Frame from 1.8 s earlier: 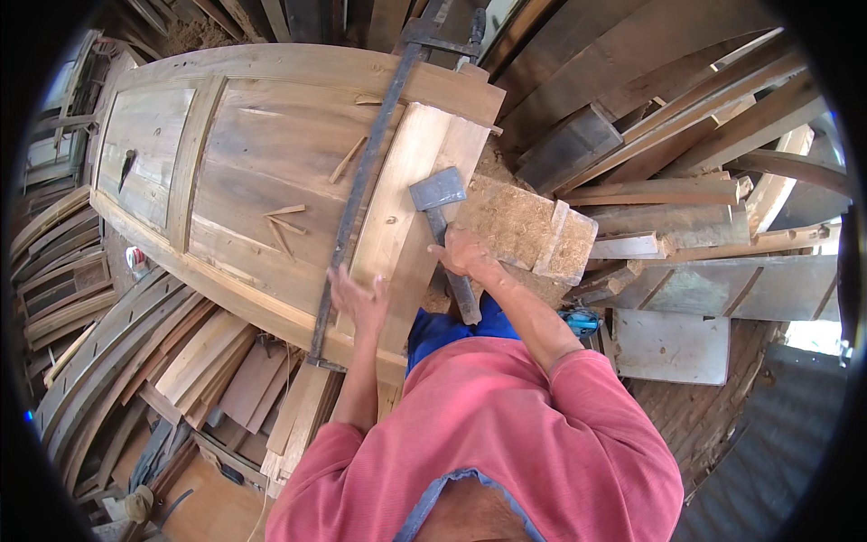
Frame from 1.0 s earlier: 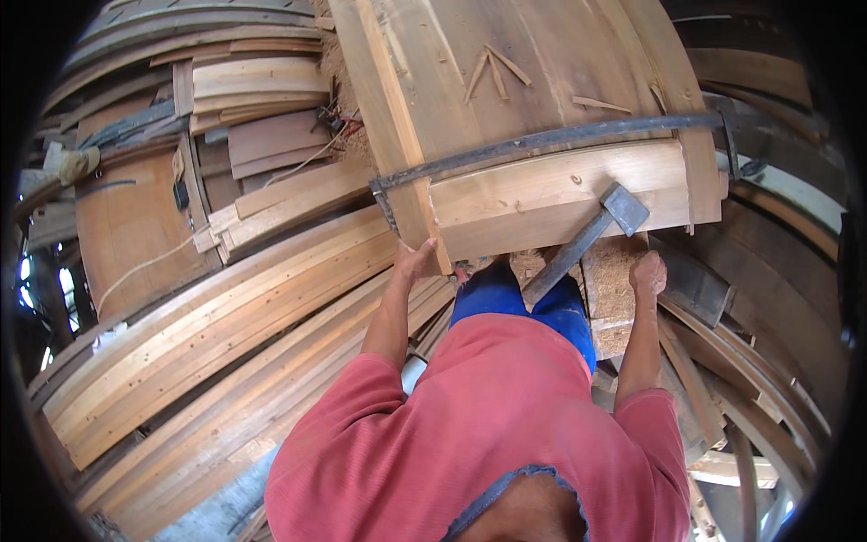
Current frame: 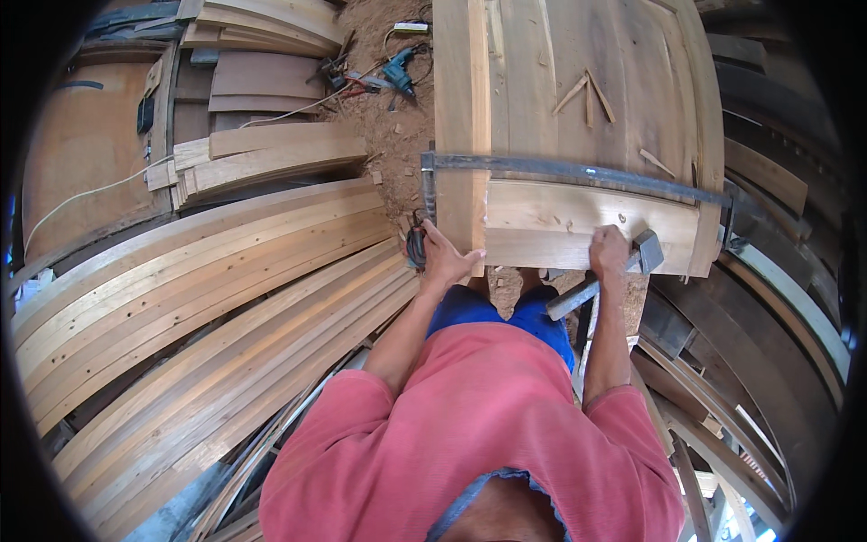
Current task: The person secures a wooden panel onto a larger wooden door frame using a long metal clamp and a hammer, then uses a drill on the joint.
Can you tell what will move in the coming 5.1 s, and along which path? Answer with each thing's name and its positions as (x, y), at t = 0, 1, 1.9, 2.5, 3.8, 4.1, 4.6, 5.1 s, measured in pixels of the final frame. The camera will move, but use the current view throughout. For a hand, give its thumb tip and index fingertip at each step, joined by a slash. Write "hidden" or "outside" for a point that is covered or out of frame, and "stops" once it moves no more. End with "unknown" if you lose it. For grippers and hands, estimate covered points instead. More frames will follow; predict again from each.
left hand: (479, 254)/(420, 222) (483, 254)/(425, 220) (460, 256)/(452, 240) (444, 220)/(439, 213) (480, 201)/(423, 174) (480, 193)/(424, 173) (479, 208)/(421, 176) (482, 241)/(430, 196)
right hand: (598, 231)/(600, 234) (493, 206)/(493, 193) (614, 258)/(630, 254) (616, 258)/(640, 260) (609, 254)/(630, 259) stops

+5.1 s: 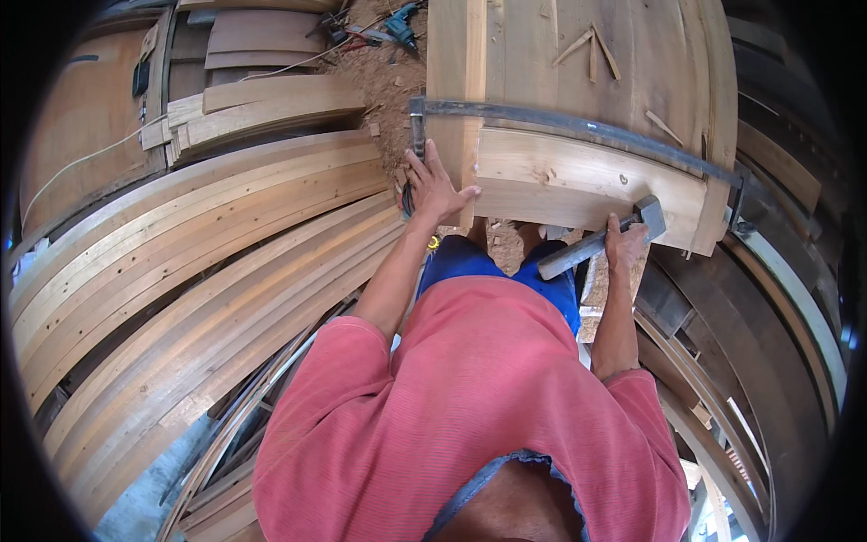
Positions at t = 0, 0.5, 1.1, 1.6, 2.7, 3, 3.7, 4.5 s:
square-headed metal hammer: (618, 230) (624, 247) (522, 324) (526, 322) (507, 371) (468, 328) (535, 320) (617, 218)
left hand: (476, 191)/(423, 143) (502, 195)/(501, 145) (510, 156)/(508, 126) (516, 158)/(507, 124) (512, 160)/(499, 122) (519, 142)/(502, 124) (470, 202)/(479, 167) (489, 191)/(483, 155)
right hand: (611, 215)/(635, 224) (619, 234)/(617, 237) (522, 305)/(516, 315) (533, 310)/(524, 311) (513, 360)/(507, 363) (484, 321)/(481, 320) (550, 305)/(541, 308) (605, 222)/(610, 223)

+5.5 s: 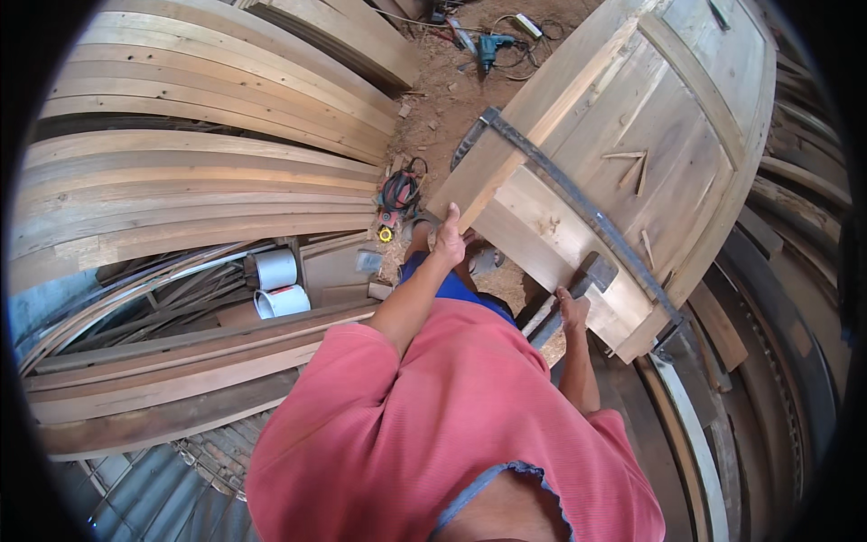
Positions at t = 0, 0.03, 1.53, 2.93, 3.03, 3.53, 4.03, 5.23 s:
square-headed metal hammer: (574, 293) (573, 293) (571, 292) (591, 295) (590, 295) (594, 304) stops
left hand: (452, 203)/(466, 206) (451, 202)/(465, 206) (489, 192)/(510, 166) (491, 197)/(501, 167) (489, 197)/(497, 167) (492, 191)/(493, 163) (498, 193)/(485, 173) (460, 221)/(446, 184)
right hand: (560, 287)/(558, 297) (559, 288)/(558, 297) (556, 291)/(554, 302) (577, 304)/(592, 305) (578, 299)/(591, 299) (596, 316)/(603, 315) (614, 313)/(635, 308) (560, 262)/(588, 254)

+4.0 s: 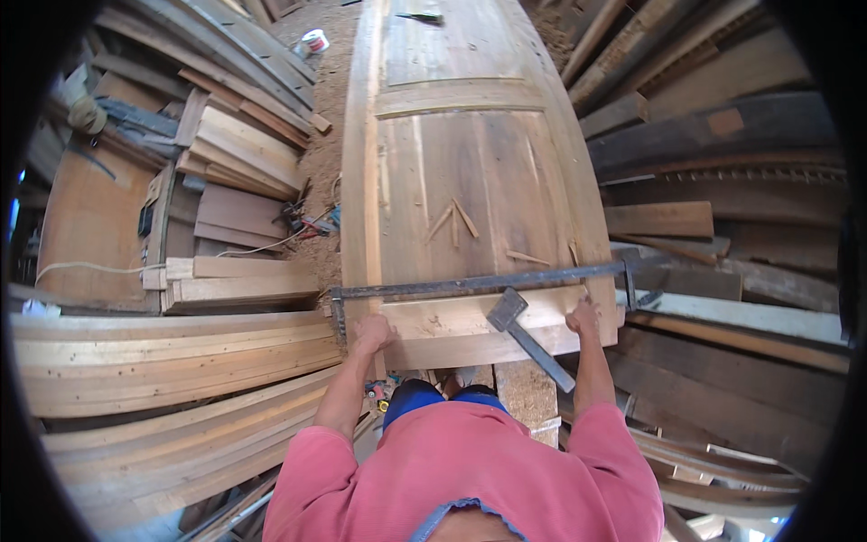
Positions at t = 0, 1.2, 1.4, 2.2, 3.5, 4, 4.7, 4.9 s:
long metal bar clamp: (485, 283) (485, 283) (485, 283) (485, 283) (535, 287) (536, 289) (476, 283) (476, 283)
left hand: (393, 331)/(379, 323) (388, 369)/(360, 352) (363, 352)/(348, 346) (352, 332)/(337, 321) (534, 315)/(522, 280) (538, 316)/(529, 279) (524, 306)/(519, 271) (442, 315)/(413, 286)
right hand: (572, 317)/(589, 293) (478, 334)/(495, 308) (476, 333)/(497, 309) (477, 327)/(492, 315) (645, 290)/(643, 296) (638, 297)/(637, 304) (569, 326)/(573, 318) (531, 348)/(541, 336)

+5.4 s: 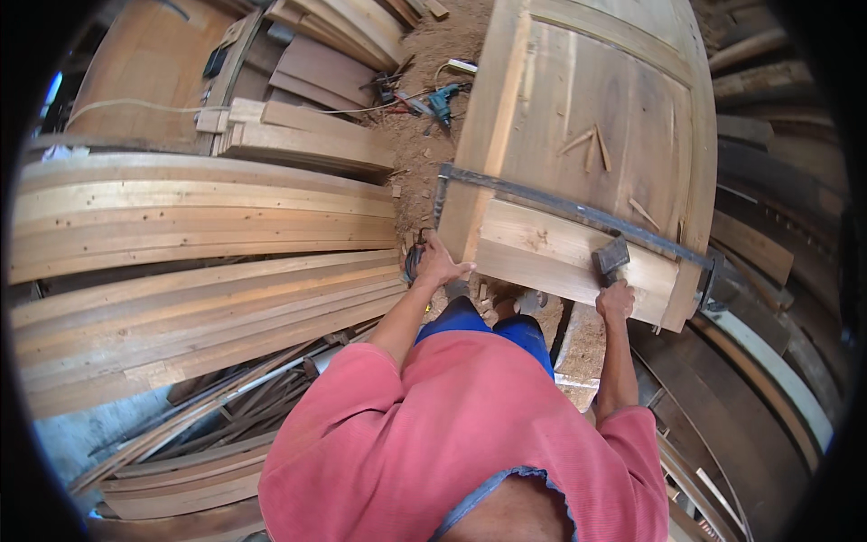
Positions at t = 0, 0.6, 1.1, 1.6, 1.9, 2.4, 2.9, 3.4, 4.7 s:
left hand: (472, 265)/(428, 234) (436, 276)/(416, 252) (386, 307)/(385, 312) (451, 194)/(441, 167) (453, 201)/(458, 182) (358, 152)/(355, 155) (376, 134)/(376, 126) (405, 107)/(401, 108) (438, 120)/(444, 118)
right hand: (603, 289)/(620, 287) (527, 271)/(549, 252) (525, 269)/(530, 265) (512, 244)/(532, 253) (511, 255)/(540, 270) (515, 260)/(542, 270) (491, 96)/(498, 111) (520, 82)/(547, 81) (525, 68)/(553, 75)

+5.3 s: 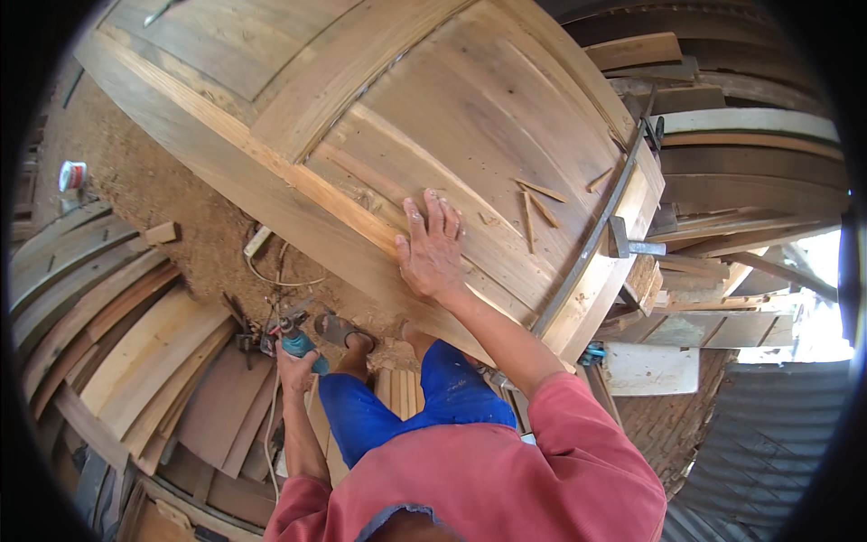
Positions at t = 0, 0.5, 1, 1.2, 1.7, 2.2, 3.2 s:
teal electric drill: (298, 344) (368, 339) (513, 371) (549, 406) (572, 433) (581, 429) (603, 415)
left hand: (317, 350)/(296, 332) (364, 326)/(371, 305) (530, 326)/(523, 336) (565, 368)/(551, 381) (580, 404)/(569, 410) (587, 403)/(575, 407) (603, 385)/(597, 395)
right hand: (402, 240)/(414, 201) (406, 404)/(400, 347) (503, 418)/(518, 390) (533, 441)/(544, 422) (561, 462)/(562, 452) (573, 459)/(570, 453) (599, 447)/(595, 442)

